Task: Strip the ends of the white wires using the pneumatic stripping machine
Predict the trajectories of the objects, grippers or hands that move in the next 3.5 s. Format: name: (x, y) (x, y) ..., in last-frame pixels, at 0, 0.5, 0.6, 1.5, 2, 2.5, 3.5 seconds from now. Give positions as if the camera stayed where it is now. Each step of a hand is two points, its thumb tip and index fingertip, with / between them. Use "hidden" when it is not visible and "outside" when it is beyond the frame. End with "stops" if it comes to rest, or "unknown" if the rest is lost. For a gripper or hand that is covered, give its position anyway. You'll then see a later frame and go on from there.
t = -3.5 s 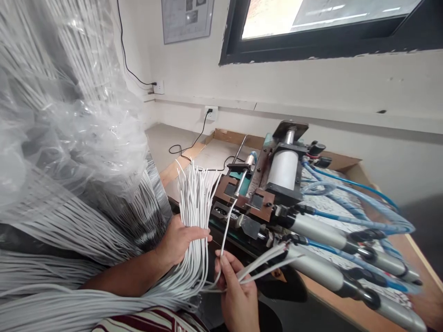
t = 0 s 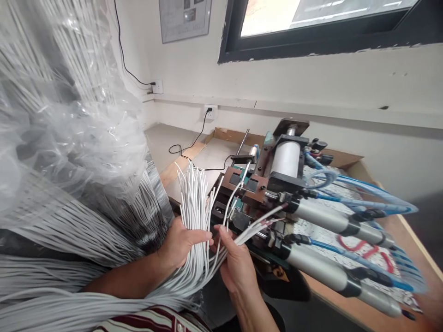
small bunch of stripped white wires: (249, 231) (258, 255) (258, 254) (257, 256) (260, 241) (259, 252) (260, 238)
single white wire: (227, 211) (244, 236) (243, 236) hidden hidden hidden hidden
single white wire: (213, 202) (230, 229) (230, 227) (249, 232) hidden hidden hidden
single white wire: hidden (213, 208) (213, 209) (223, 220) (229, 223) (248, 240) hidden
single white wire: hidden hidden hidden hidden (219, 201) (226, 228) (230, 220)
left hand: (214, 236)/(209, 228) (212, 238)/(209, 229) (213, 238)/(209, 231) (213, 236)/(210, 228) (213, 228)/(208, 221) (211, 232)/(205, 227) (214, 229)/(212, 216)
right hand: (222, 226)/(217, 228) (226, 243)/(219, 247) (227, 242)/(220, 247) (218, 246)/(218, 244) (226, 229)/(223, 230) (223, 242)/(220, 251) (228, 229)/(228, 237)

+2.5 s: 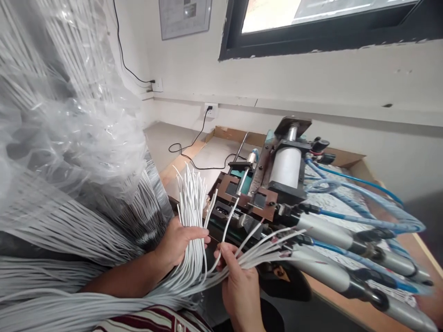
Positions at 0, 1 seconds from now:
small bunch of stripped white wires: (260, 253) (260, 239)
left hand: (211, 232)/(205, 227) (214, 229)/(212, 216)
right hand: (223, 242)/(220, 252) (228, 229)/(228, 237)

